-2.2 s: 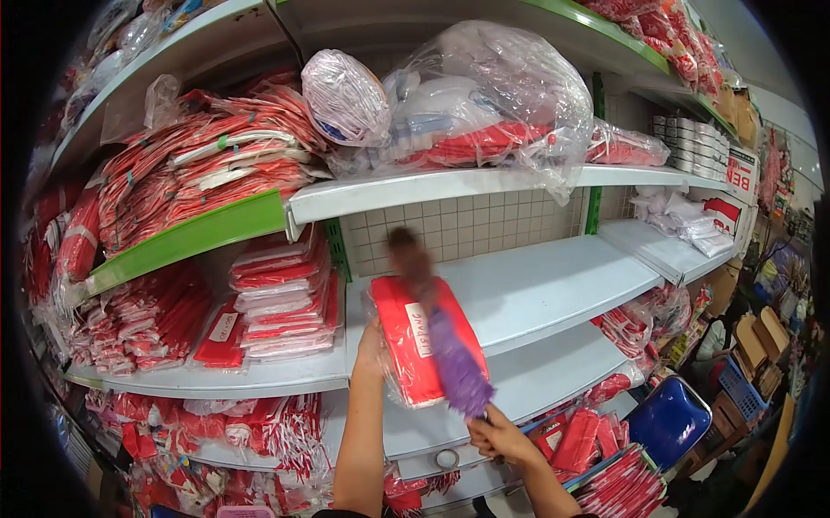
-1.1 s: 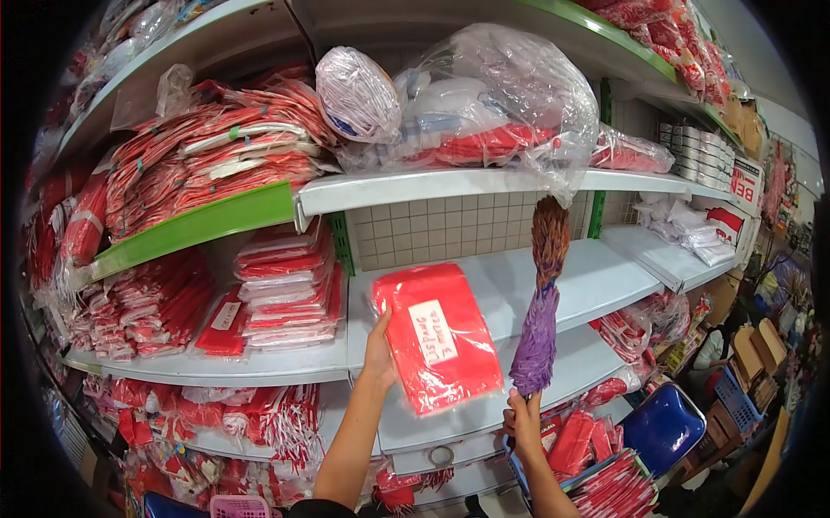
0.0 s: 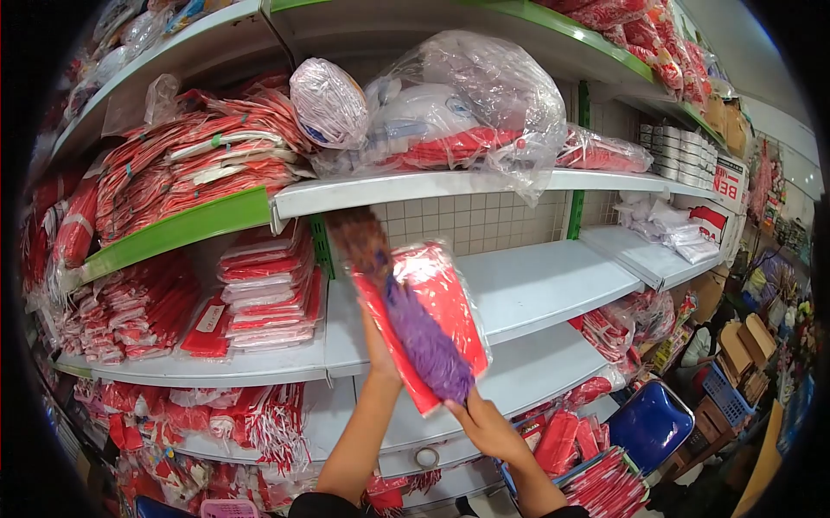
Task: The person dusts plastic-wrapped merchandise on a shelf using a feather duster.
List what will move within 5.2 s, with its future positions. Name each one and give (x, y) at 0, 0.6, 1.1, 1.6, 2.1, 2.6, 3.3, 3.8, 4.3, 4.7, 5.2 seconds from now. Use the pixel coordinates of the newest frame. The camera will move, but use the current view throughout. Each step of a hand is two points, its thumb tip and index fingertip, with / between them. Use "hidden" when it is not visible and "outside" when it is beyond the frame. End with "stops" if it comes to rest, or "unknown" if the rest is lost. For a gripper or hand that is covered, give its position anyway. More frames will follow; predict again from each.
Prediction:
purple and brown feather duster: (412, 324) (430, 338) (422, 310) (399, 376) (445, 342) (388, 352) (441, 300) stops
red plastic-wrapped packet with white label: (431, 317) (388, 321) (381, 326) (403, 321) (384, 330) (400, 323) (395, 327) (384, 329) (316, 317) (256, 283) (247, 254)
left hand: (362, 296)/(395, 277) (344, 296)/(366, 286) (336, 301)/(356, 291) (338, 313)/(352, 306) (346, 306)/(362, 298) (347, 303)/(364, 296) (348, 303)/(372, 298) (325, 314)/(352, 302) (263, 336)/(262, 305) (219, 289)/(216, 260) (226, 249)/(221, 239)
right hand: (447, 400)/(455, 384) (458, 404)/(467, 420) (434, 381)/(436, 384) (446, 447)/(454, 453) (455, 419)/(458, 417) (442, 408)/(438, 394) (437, 326)/(460, 289) (390, 357)/(395, 308) (357, 319)/(344, 298) (290, 277)/(297, 254) (256, 289)/(248, 262)

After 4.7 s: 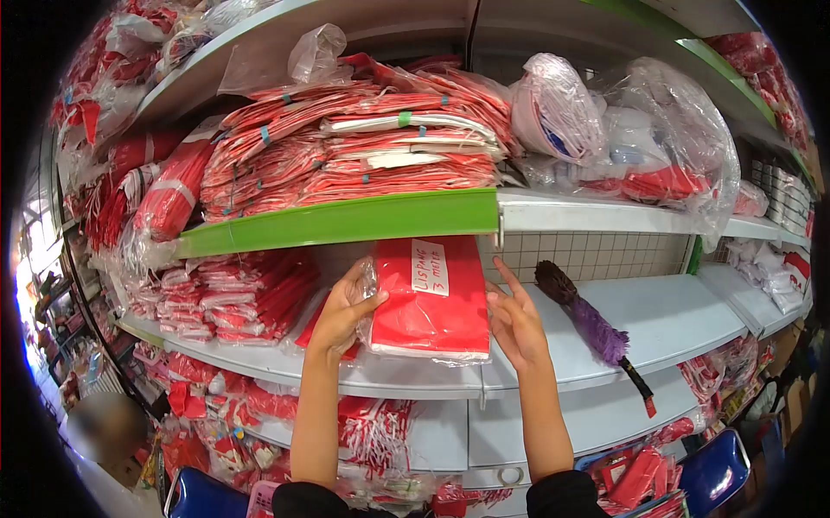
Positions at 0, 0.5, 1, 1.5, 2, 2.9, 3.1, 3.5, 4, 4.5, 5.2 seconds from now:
red plastic-wrapped packet with white label: (429, 293) (411, 255) (413, 251) (416, 243) stops
red plastic-wrapped packet with white label: outside outside outside outside outside outside outside outside outside (240, 516) (255, 471)
left hand: (387, 296)/(377, 260) (375, 245)/(367, 232) (382, 252)/(379, 244) (374, 297)/(356, 269) (367, 514)/(358, 505) outside outside outside outside outside (208, 469)/(233, 460)
right hand: (491, 296)/(489, 267) (431, 300)/(426, 268) (419, 284)/(421, 258) (427, 330)/(435, 294) (430, 507)/(426, 497) outside outside outside outside (233, 499)/(230, 496) (272, 459)/(269, 448)

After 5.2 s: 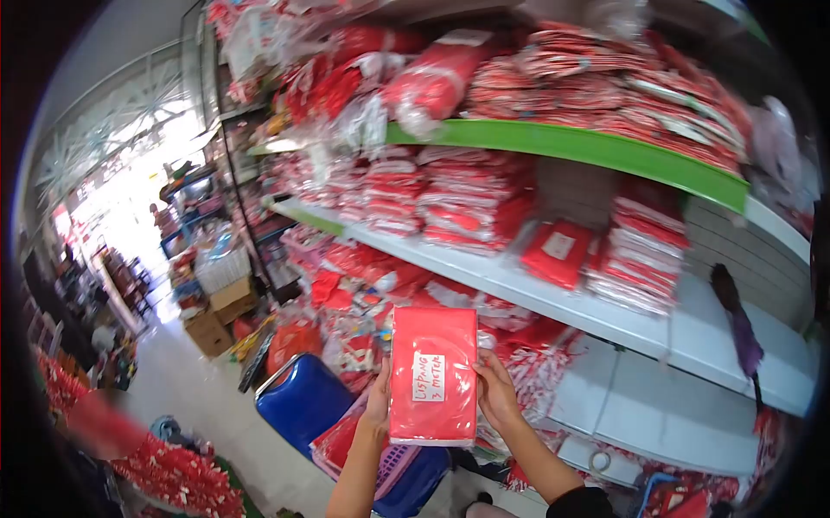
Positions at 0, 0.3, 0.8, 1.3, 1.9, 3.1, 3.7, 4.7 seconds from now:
purple and brown feather duster: (743, 337) (743, 337) (745, 341) (731, 369) (729, 375) (731, 394) (719, 385) (776, 395)
red plastic-wrapped packet with white label: (433, 374) (543, 376) (712, 361) (738, 339) (734, 342) (721, 336) (723, 334) (751, 366)
left hand: (378, 362)/(407, 359) (490, 347)/(531, 353) (714, 358)/(713, 343) (738, 308)/(748, 319) (730, 308)/(743, 323) (699, 309)/(719, 315) (712, 307)/(730, 312) (757, 342)/(757, 350)
right hand: (476, 364)/(475, 353) (593, 379)/(594, 362) (758, 377)/(770, 359) (734, 441)/(727, 444) (726, 446)/(718, 451) (707, 458)/(698, 469) (704, 456)/(697, 466) (755, 451)/(748, 454)

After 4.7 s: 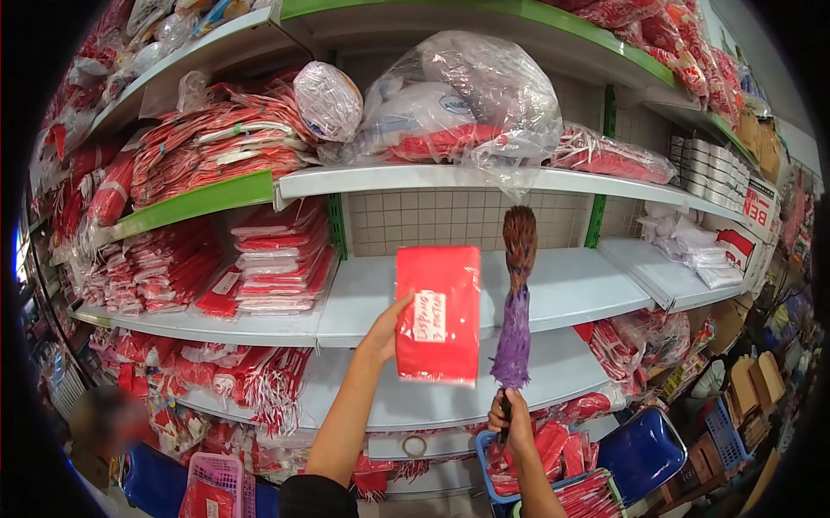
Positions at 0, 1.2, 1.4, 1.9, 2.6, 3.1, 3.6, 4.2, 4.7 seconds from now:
purple and brown feather duster: (516, 324) (455, 347) (430, 332) (456, 366) (464, 312) (455, 288) stops
red plastic-wrapped packet with white label: (437, 315) (398, 318) (430, 333) (390, 319) (419, 349) (359, 329) (338, 318) (279, 224) (276, 229)
left hand: (410, 292)/(429, 298) (360, 299)/(405, 282) (385, 314)/(429, 301) (360, 302)/(410, 284) (379, 322)/(427, 315) (316, 297)/(370, 297) (251, 275)/(293, 283) (263, 245)/(255, 235) (250, 235)/(251, 239)
right hand: (506, 391)/(501, 396) (466, 427)/(471, 428) (466, 413)/(470, 413) (470, 447)/(476, 449) (484, 388)/(490, 387) (426, 336)/(449, 296) (336, 329)/(339, 297) (289, 201)/(286, 200) (285, 210)/(290, 201)

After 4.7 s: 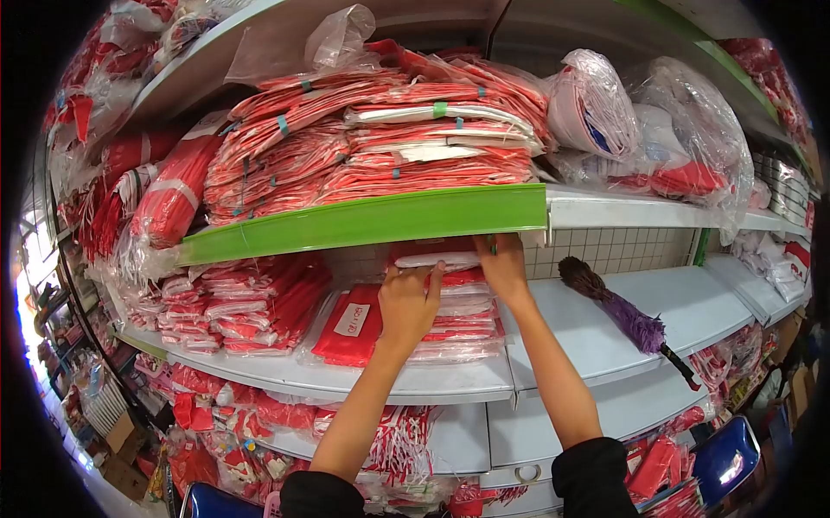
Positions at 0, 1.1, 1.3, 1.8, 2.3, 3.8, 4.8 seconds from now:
red plastic-wrapped packet with white label: outside outside outside outside outside outside (255, 470)
left hand: (442, 268)/(429, 272) (433, 295)/(420, 265) (428, 304)/(416, 274) (375, 488)/(374, 478) unknown
right hand: (479, 233)/(482, 222) (442, 265)/(430, 248) (444, 265)/(431, 245) (419, 499)/(415, 495) outside outside (270, 467)/(265, 464)

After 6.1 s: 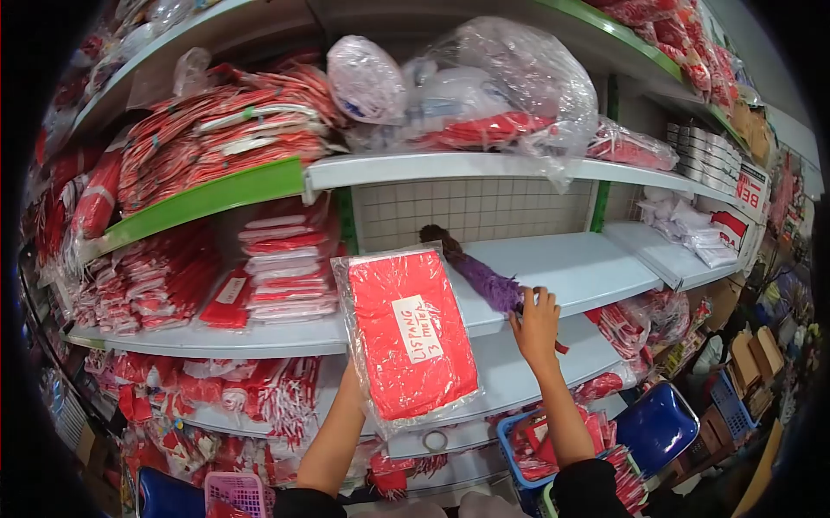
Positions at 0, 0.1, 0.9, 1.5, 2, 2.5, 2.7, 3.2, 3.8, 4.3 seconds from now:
purple and brown feather duster: (486, 281) (484, 282) (463, 329) (484, 316) (422, 338) (438, 352) (437, 344) (498, 312) (486, 320) (550, 291)
red plastic-wrapped packet with white label: (407, 335) (423, 327) (455, 303) (450, 302) (455, 300) (467, 301) (462, 301) (450, 303) (451, 305) (501, 333)
left hand: (388, 297)/(412, 298) (404, 288)/(427, 289) (413, 267)/(431, 265) (410, 265)/(429, 261) (406, 268)/(423, 265) (398, 265)/(421, 249) (396, 278)/(416, 270) (405, 268)/(427, 264) (408, 265)/(434, 262) (454, 270)/(477, 269)
right hand: (518, 313)/(527, 292) (530, 317)/(537, 302) (498, 403)/(498, 413) (511, 380)/(507, 397) (487, 405)/(488, 420) (488, 422)/(489, 431) (492, 412)/(488, 411) (518, 385)/(516, 398) (530, 381)/(528, 390) (565, 362)/(552, 356)

